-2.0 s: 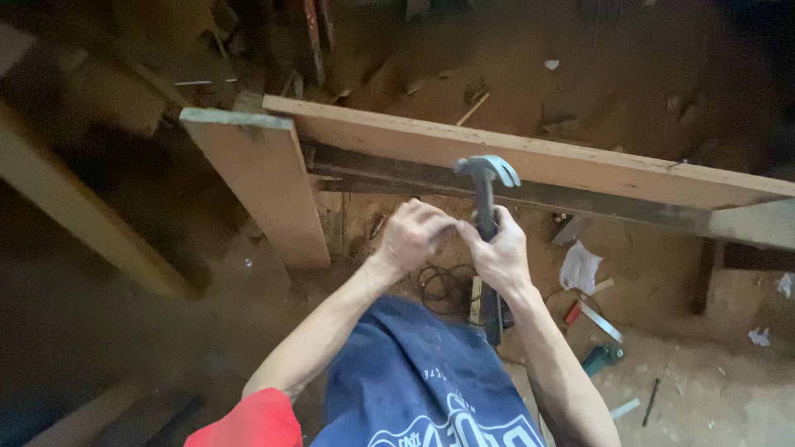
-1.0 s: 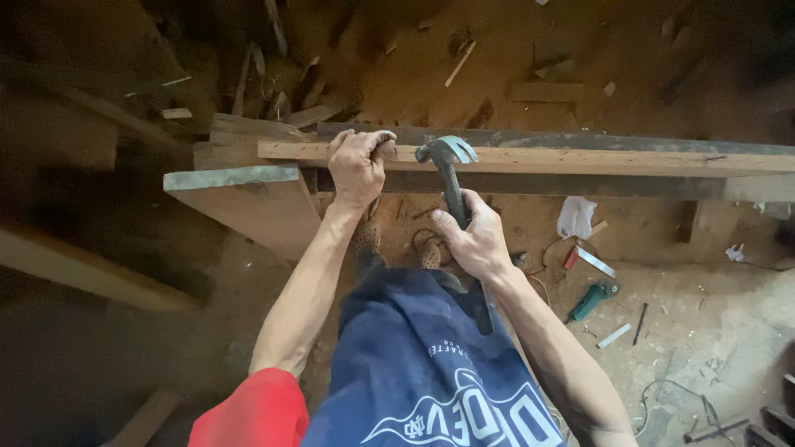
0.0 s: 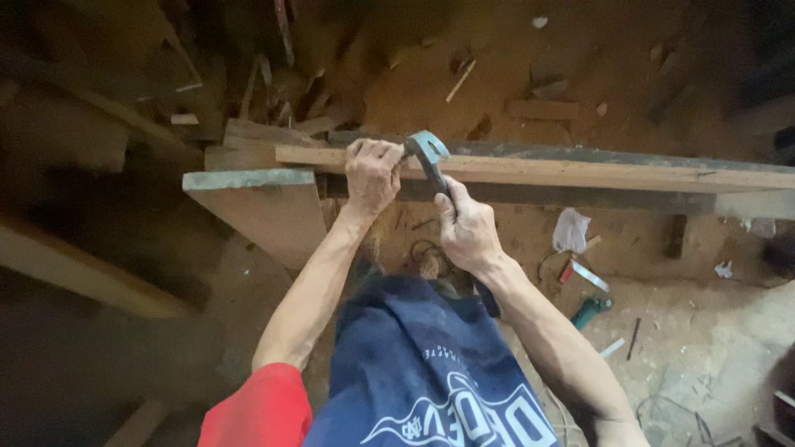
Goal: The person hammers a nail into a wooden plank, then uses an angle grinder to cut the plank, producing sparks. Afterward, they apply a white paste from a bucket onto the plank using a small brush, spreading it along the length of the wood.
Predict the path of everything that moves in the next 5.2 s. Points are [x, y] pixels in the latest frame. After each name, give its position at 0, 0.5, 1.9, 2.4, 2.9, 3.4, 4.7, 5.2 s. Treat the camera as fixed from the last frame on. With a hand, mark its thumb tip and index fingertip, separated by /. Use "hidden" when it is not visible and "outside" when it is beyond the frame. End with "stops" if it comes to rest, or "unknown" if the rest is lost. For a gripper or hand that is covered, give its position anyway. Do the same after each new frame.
claw hammer: [447, 201] [470, 192] [455, 209] [473, 193] [457, 208] [463, 211] [533, 393] [563, 419]
left hand: [399, 160]/[406, 152] [402, 164]/[407, 158] [408, 168]/[411, 157] [407, 166]/[408, 158] [410, 170]/[408, 158] [407, 169]/[404, 154] [452, 238]/[431, 202] [526, 398]/[527, 395]
right hand: [438, 194]/[441, 172] [461, 193]/[464, 172] [449, 189]/[447, 196] [468, 194]/[462, 202] [443, 186]/[449, 206] [458, 201]/[451, 218] [492, 373]/[489, 379] [508, 412]/[508, 406]

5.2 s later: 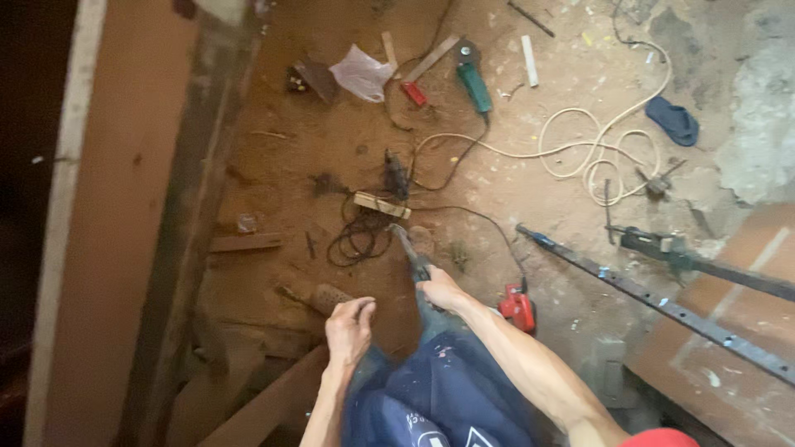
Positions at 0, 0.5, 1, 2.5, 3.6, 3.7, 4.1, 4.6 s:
claw hammer: [414, 258] [459, 172] [404, 90] [388, 52] hidden hidden hidden hidden
teal angle grinder: [472, 78] [472, 78] [472, 78] [388, 147] [374, 146] [371, 139] [336, 129] [314, 119]
left hand: [371, 305]/[372, 300] [432, 234]/[427, 231] [434, 127]/[431, 130] [404, 126]/[398, 126] [406, 242]/[386, 209] [402, 236]/[380, 206] [350, 224]/[347, 200] [239, 211]/[219, 199]
right hand: [420, 285]/[418, 278] [457, 200]/[458, 192] [404, 120]/[405, 116] [430, 141]/[397, 147] [380, 163]/[361, 143] [378, 155]/[358, 140] [327, 143]/[315, 143] [279, 149]/[290, 119]

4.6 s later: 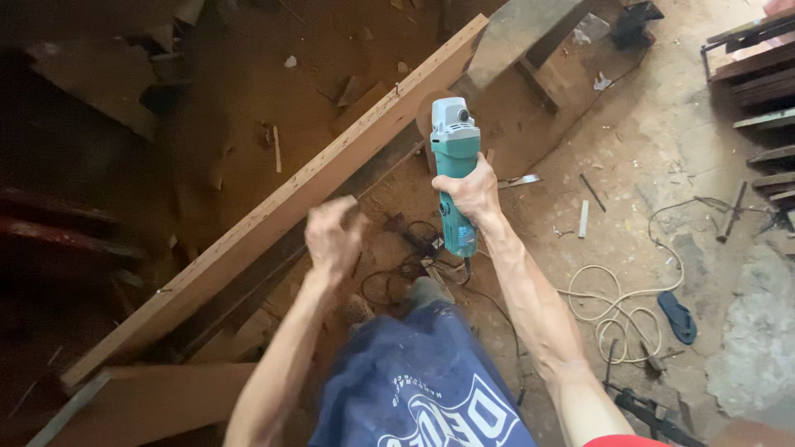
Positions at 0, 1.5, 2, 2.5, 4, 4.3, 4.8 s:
teal angle grinder: [456, 171] [443, 160] [435, 156] [428, 154] [480, 128] [460, 140] [474, 162]
left hand: [362, 215]/[353, 197] [319, 201]/[309, 181] [326, 205]/[312, 182] [328, 202]/[310, 183] [315, 200]/[308, 185] [320, 203]/[308, 186] [317, 190]/[311, 180]
right hand: [437, 179]/[454, 159] [427, 172]/[443, 151] [419, 172]/[432, 145] [414, 171]/[426, 147] [457, 134]/[482, 103] [446, 155]/[462, 116] [455, 178]/[463, 153]

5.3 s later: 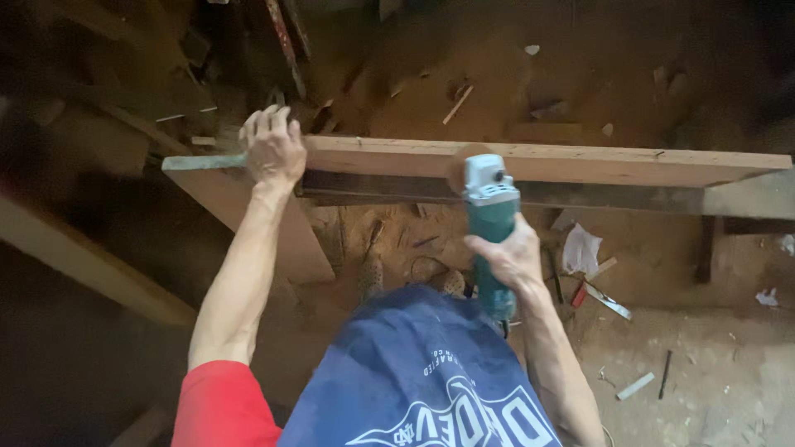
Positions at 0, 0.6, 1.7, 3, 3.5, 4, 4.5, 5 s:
teal angle grinder: [492, 233] [402, 221] [396, 212] [426, 206] [402, 198] [426, 204] [549, 322] [527, 416]
left hand: [298, 121]/[285, 109] [288, 134]/[284, 133] [293, 135]/[294, 137] [295, 136]/[296, 137] [298, 133]/[300, 134] [301, 130]/[304, 131] [365, 132]/[356, 119] [445, 398]/[450, 383]
right hand: [469, 240]/[491, 218] [384, 233]/[410, 202] [380, 228]/[403, 197] [409, 220]/[443, 188] [392, 220]/[421, 184] [405, 214]/[436, 193] [540, 319]/[534, 299] [543, 427]/[533, 408]

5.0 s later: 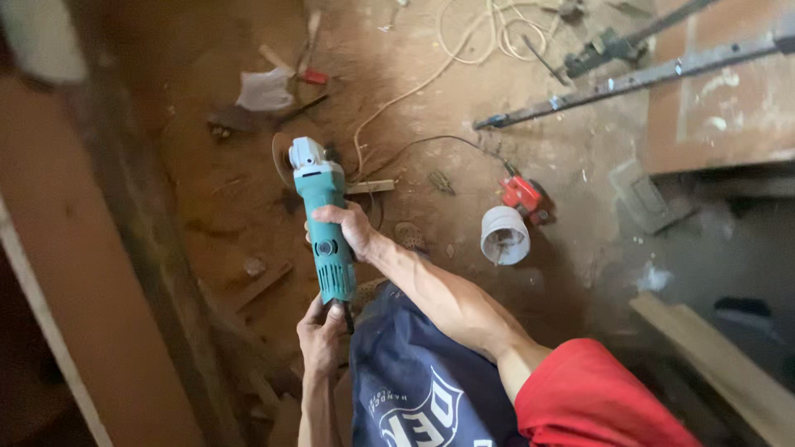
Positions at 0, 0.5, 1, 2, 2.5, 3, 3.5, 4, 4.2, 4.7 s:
teal angle grinder: [323, 217] [395, 190] [471, 152] [411, 81] [398, 115] [398, 115] hidden hidden hidden hidden
white plastic bucket: [504, 236] [504, 236] [504, 236] [504, 236] [491, 205] [423, 197] [274, 173] [235, 207] [230, 216] [138, 150]
small wooden paste brush: hidden [504, 229] [504, 229] [504, 229] [504, 229] [415, 208] [272, 173] [288, 149] [277, 136] [209, 126]
left hand: [341, 306]/[336, 287] [385, 264]/[388, 258] [425, 232]/[417, 229] [459, 132]/[455, 132] [455, 195]/[451, 196] [402, 198]/[386, 185] [278, 216]/[243, 207] [241, 248]/[204, 243] [234, 246]/[199, 242] [165, 185]/[127, 187]
right hand: [318, 212]/[312, 213] [390, 184]/[386, 186] [464, 158]/[464, 156] [436, 110]/[425, 88] [502, 183]/[499, 174] [451, 172]/[446, 162] [272, 191]/[265, 193] [246, 191]/[240, 183] [242, 176]/[239, 173] [194, 123]/[188, 125]

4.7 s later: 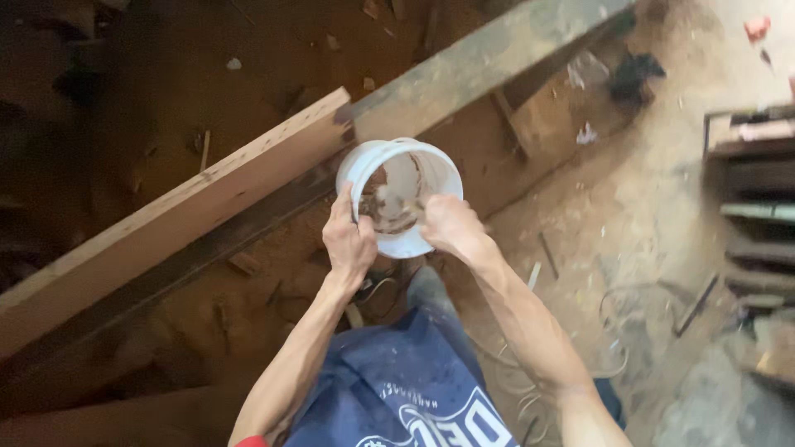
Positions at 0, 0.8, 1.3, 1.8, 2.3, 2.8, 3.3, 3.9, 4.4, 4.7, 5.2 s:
white plastic bucket: [400, 196] [423, 81] [429, 60] stops
small wooden paste brush: [419, 214] [429, 116] [330, 172] [345, 141] [366, 129] [356, 131] [354, 126] [340, 148] [265, 193] [278, 186] [338, 124]
left hand: [362, 213]/[350, 181] [398, 105]/[379, 113] [291, 223]/[286, 214] [181, 217]/[165, 209] [173, 221]/[161, 212] [172, 221]/[162, 212] [176, 219]/[167, 209] [175, 223]/[163, 213] [177, 224]/[164, 214] [177, 225]/[164, 214] [181, 218]/[170, 209]
right hand: [431, 222]/[424, 212] [453, 134]/[443, 121] [346, 195]/[339, 179] [352, 171]/[351, 155] [372, 156]/[370, 141] [361, 159]/[354, 144] [363, 149]/[361, 137] [339, 175]/[336, 159] [270, 220]/[264, 207] [284, 206]/[278, 196] [340, 153]/[336, 138]

